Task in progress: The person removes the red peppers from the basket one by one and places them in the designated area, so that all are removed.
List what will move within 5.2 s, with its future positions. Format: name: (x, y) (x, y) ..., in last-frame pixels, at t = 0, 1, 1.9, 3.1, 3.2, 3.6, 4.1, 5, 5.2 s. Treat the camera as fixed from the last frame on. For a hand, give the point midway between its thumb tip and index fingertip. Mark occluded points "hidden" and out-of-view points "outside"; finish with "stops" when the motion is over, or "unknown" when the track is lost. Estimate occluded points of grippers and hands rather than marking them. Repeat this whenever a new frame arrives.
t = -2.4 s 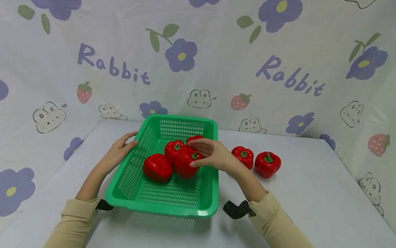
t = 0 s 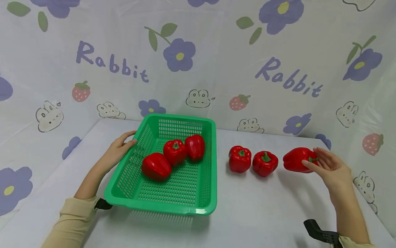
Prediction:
red bell pepper: (299, 160) (295, 166) (289, 161) (292, 163) stops
right hand: (303, 150) (296, 153) (290, 151) (291, 145) (287, 143) (271, 137) (248, 132) (213, 119) (208, 117)

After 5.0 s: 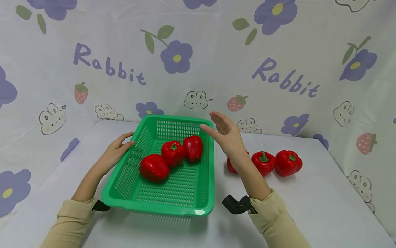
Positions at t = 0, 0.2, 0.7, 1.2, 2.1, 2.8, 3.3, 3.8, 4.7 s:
right hand: (211, 119) (205, 118) (190, 115) (173, 119) (157, 148) (158, 151) (158, 154) (160, 162) (162, 166)

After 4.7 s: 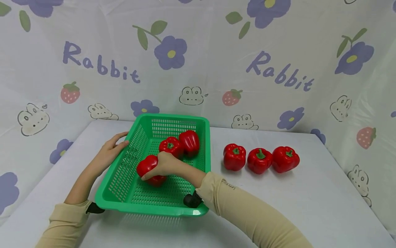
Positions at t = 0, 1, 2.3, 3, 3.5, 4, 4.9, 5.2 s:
red bell pepper: (152, 170) (147, 153) (193, 144) (227, 164) (227, 176) (226, 181) (230, 183) (233, 181)
right hand: (157, 166) (154, 148) (198, 140) (229, 159) (228, 170) (226, 173) (232, 177) (235, 178)

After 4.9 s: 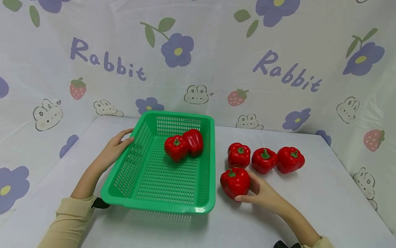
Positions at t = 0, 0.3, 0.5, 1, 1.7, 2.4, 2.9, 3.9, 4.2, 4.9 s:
red bell pepper: (235, 183) (238, 180) (239, 180) (242, 177) stops
right hand: (236, 177) (239, 177) (239, 177) (244, 174) (248, 162) (233, 142) (217, 128) (198, 109) (191, 110) (179, 122)

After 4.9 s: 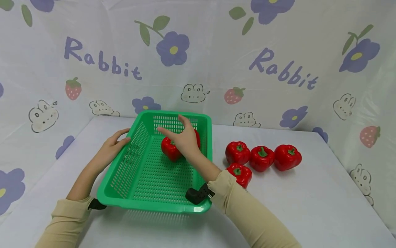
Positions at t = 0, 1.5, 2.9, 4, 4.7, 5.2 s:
red bell pepper: (171, 148) (170, 149) (171, 133) (230, 137) (262, 154) (272, 167)
right hand: (176, 122) (173, 141) (175, 126) (232, 130) (263, 145) (270, 156)

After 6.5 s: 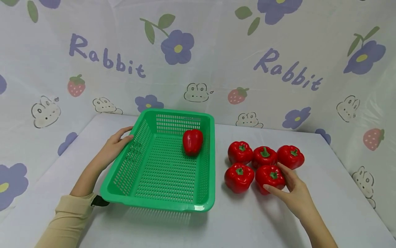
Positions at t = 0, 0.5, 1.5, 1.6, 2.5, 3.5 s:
right hand: (268, 169) (269, 158) (234, 131) (230, 127) (202, 111) (192, 122)

